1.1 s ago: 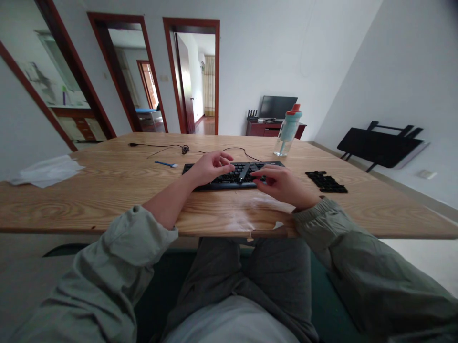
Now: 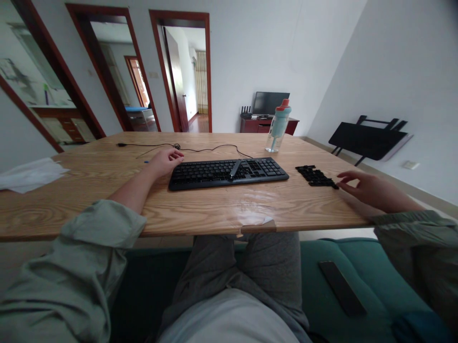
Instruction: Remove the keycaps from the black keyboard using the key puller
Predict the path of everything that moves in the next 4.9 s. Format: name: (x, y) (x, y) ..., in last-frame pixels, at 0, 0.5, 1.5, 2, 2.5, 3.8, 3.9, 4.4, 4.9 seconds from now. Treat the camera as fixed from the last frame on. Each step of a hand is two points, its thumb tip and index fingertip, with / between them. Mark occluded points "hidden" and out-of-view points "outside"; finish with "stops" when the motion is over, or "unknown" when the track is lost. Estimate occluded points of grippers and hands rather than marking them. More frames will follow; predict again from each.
black-handled key puller tool: (235, 170) (235, 170) (235, 170) (203, 158) (179, 150) (200, 155) (199, 154) (203, 159) (206, 162)
left hand: (184, 160)/(183, 158) (188, 167)/(191, 165) (247, 292)/(265, 279) (246, 165)/(238, 164) (185, 154)/(186, 150) (205, 159)/(201, 156) (202, 159)/(201, 155) (209, 161)/(204, 158) (211, 165)/(207, 163)
right hand: (333, 181)/(336, 180) (280, 264)/(283, 240) (280, 263)/(284, 244) unknown

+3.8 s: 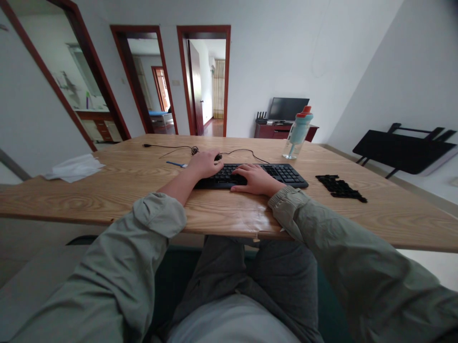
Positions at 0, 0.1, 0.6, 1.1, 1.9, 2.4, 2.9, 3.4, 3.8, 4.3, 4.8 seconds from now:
black-handled key puller tool: (218, 157) (217, 157) (221, 162) (223, 164) (228, 171) (226, 168) (223, 152) (239, 153) (251, 158) (251, 166) (251, 165)
left hand: (223, 162)/(219, 158) (220, 161)/(219, 158) (227, 164)/(222, 161) (229, 168)/(225, 166) (233, 176)/(230, 172) (230, 173)/(227, 169) (227, 157)/(228, 152) (222, 146)/(226, 159) (203, 161)/(200, 168) stops
right hand: (231, 191)/(231, 175) (231, 191)/(231, 175) (241, 173)/(239, 169) (243, 172)/(239, 159) (242, 167)/(240, 167) (242, 170)/(241, 171) (241, 171)/(235, 158) (237, 159)/(238, 153) (248, 153)/(248, 155) (245, 157)/(245, 166) (246, 154)/(247, 166)

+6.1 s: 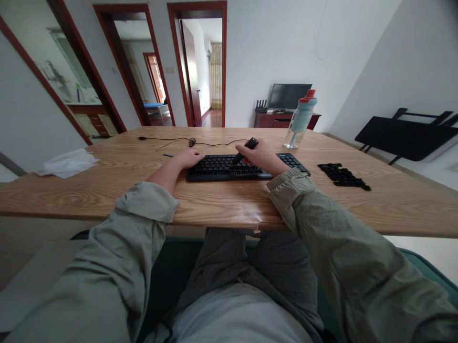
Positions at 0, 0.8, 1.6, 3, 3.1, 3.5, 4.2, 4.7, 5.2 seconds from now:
black-handled key puller tool: (244, 152) (240, 175) (241, 153) (234, 146) (233, 145) (233, 144) (235, 144) (240, 140) (254, 134)
left hand: (205, 155)/(203, 160) (205, 156)/(203, 160) (207, 157)/(203, 159) (223, 170)/(224, 170) (223, 170)/(224, 170) (223, 170)/(224, 169) (224, 170)/(226, 168) (226, 167)/(227, 170) (220, 159)/(222, 157)
right hand: (236, 145)/(243, 157) (231, 171)/(238, 174) (228, 161)/(232, 165) (223, 159)/(229, 164) (223, 156)/(229, 162) (223, 156)/(223, 160) (223, 155)/(227, 164) (229, 144)/(233, 159) (237, 139)/(239, 149)

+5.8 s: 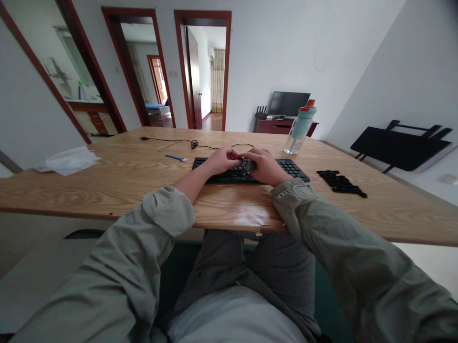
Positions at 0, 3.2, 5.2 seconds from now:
black-handled key puller tool: (251, 166) (277, 171) (270, 147)
right hand: (251, 168)/(239, 157) (278, 178)/(279, 173) (253, 144)/(259, 154)

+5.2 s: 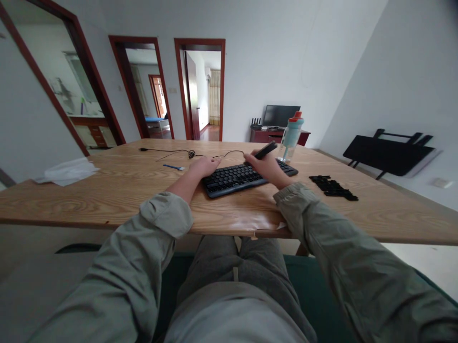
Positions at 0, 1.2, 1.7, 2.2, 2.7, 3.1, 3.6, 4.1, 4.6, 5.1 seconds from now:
black-handled key puller tool: (262, 153) (257, 165) (258, 164) (262, 163) (263, 162) (264, 163) (262, 164) (259, 165) stops
right hand: (246, 151)/(252, 161) (241, 167)/(243, 168) (242, 164)/(243, 168) (247, 159)/(248, 167) (248, 157)/(250, 168) (249, 157)/(250, 166) (248, 161)/(249, 168) (245, 166)/(246, 170) stops

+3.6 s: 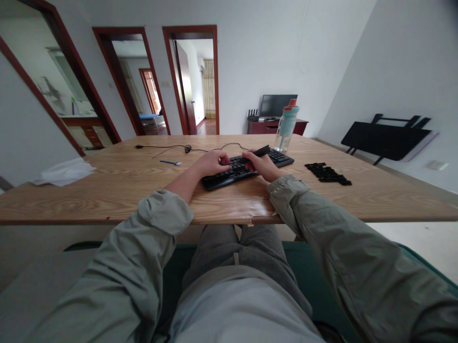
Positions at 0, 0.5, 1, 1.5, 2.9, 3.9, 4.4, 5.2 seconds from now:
black-handled key puller tool: (257, 154) (254, 156) (255, 155) (254, 156) (252, 168) (243, 151) stops
right hand: (242, 153)/(244, 159) (240, 157)/(241, 162) (238, 156)/(242, 157) (239, 158)/(243, 159) (239, 173)/(243, 172) (232, 165)/(236, 165) (230, 165)/(234, 165) (227, 167)/(235, 168)

